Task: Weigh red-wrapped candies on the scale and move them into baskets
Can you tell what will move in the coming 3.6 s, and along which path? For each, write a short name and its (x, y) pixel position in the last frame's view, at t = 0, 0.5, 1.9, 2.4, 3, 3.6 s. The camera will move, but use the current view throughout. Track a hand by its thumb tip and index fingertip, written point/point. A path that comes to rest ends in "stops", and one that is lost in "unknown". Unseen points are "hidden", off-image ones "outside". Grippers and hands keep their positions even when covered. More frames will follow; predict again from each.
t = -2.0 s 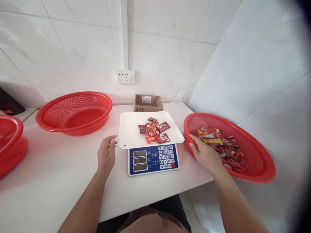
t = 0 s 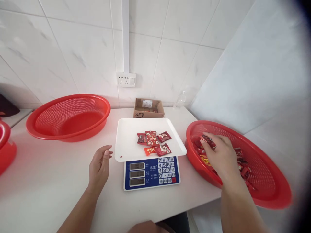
red plastic mesh basket: (69, 117) (69, 117) (75, 117) (69, 131) stops
handful of red and orange candies: (150, 140) (150, 140) (150, 140) (150, 140) (150, 140) (94, 120)
left hand: (107, 150)/(111, 147) (106, 150)/(110, 146) (93, 135)/(84, 129) (118, 140)/(114, 129) (155, 147)/(154, 135) (102, 117)/(99, 109)
right hand: (203, 139)/(202, 132) (160, 147)/(160, 136) (186, 169)/(185, 163) (184, 168)/(182, 163) stops

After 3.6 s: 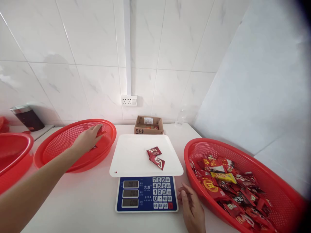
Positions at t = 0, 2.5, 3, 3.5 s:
handful of red and orange candies: (98, 136) (102, 147) stops
right hand: (182, 191)/(181, 186) (202, 156)/(202, 158) (188, 151)/(188, 147) (199, 139)/(201, 135)

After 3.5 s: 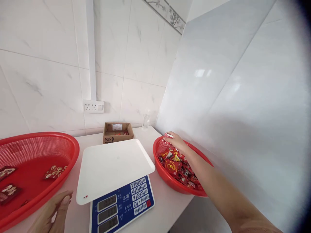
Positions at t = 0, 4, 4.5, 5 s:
dark red candy with white emblem: hidden hidden (158, 144) (127, 163)
right hand: (163, 138)/(164, 134) (172, 155)/(171, 149) (155, 144)/(152, 142) (129, 145)/(128, 147)

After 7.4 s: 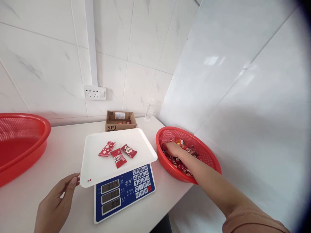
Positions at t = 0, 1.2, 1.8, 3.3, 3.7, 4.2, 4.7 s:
red polka-dot candy: (107, 149) (107, 149) (107, 149) (107, 149) (107, 149) (107, 149) (107, 159)
red and white candy: hidden (124, 147) (121, 148) (127, 140) (122, 146) stops
right hand: (162, 146)/(162, 144) (122, 162)/(119, 153) (126, 153)/(122, 151) (124, 143)/(125, 135) (134, 153)/(130, 145) (121, 158)/(119, 147) (103, 168)/(102, 173)

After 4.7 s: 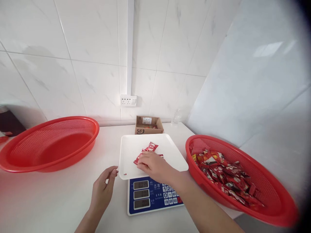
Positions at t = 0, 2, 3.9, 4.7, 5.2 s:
orange-red candy: hidden hidden hidden (205, 159) (180, 163)
right hand: (138, 165)/(137, 170) (196, 161)/(196, 159) (211, 182)/(195, 176) (205, 157)/(202, 158) (184, 159)/(180, 159)

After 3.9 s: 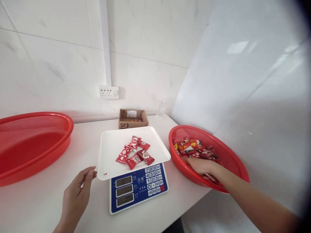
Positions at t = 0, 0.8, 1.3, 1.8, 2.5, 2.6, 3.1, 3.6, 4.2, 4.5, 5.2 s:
red plastic mesh basket: (28, 146) (28, 146) (28, 146) (28, 146) (28, 146) (28, 146) outside outside (43, 149) stops
red polka-dot candy: (124, 154) (124, 154) (124, 154) (124, 154) (124, 154) (124, 154) (124, 154) (124, 154) (124, 154) (134, 150) (92, 158)
red candy with white lettering: (134, 161) (134, 161) (134, 161) (134, 161) (134, 161) (134, 161) (134, 161) (134, 161) (134, 161) (138, 154) (99, 157)
red and white candy: (135, 142) (135, 142) (135, 142) (135, 142) (135, 142) (135, 142) (135, 142) (135, 142) (135, 142) (137, 140) (86, 129)
orange-red candy: hidden (185, 147) (162, 154) (144, 147) stops
right hand: (189, 168)/(176, 165) (185, 146)/(182, 147) (165, 151)/(161, 151) (176, 156)/(173, 149) (181, 162)/(179, 155) stops

